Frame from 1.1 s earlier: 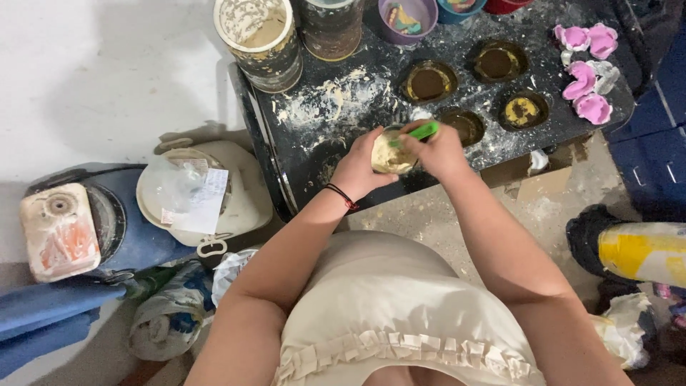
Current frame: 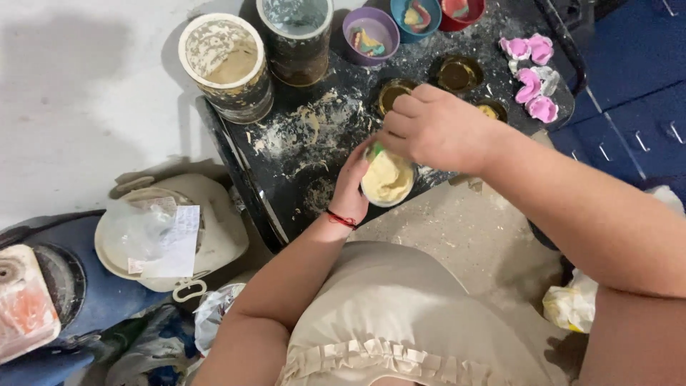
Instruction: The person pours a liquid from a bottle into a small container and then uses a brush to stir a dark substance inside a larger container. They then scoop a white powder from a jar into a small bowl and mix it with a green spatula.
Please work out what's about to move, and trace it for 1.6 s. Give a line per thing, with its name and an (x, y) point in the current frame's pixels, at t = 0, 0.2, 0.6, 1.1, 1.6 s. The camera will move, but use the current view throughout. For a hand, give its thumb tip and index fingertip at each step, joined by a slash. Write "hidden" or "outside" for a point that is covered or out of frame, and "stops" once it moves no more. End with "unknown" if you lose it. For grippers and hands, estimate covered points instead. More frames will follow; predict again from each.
small bowl of pale yellow paste: (387, 177) (388, 167) (384, 150) (384, 154) (397, 162)
green spatula: (376, 149) (398, 138) (407, 153) (407, 165) (413, 151)
left hand: (368, 158)/(375, 138) (367, 155)/(382, 138) (363, 138)/(363, 125) (354, 139)/(367, 123) (367, 148)/(381, 139)
right hand: (393, 136)/(389, 133) (417, 135)/(414, 134) (425, 164)/(443, 170) (422, 164)/(434, 175) (433, 145)/(445, 162)

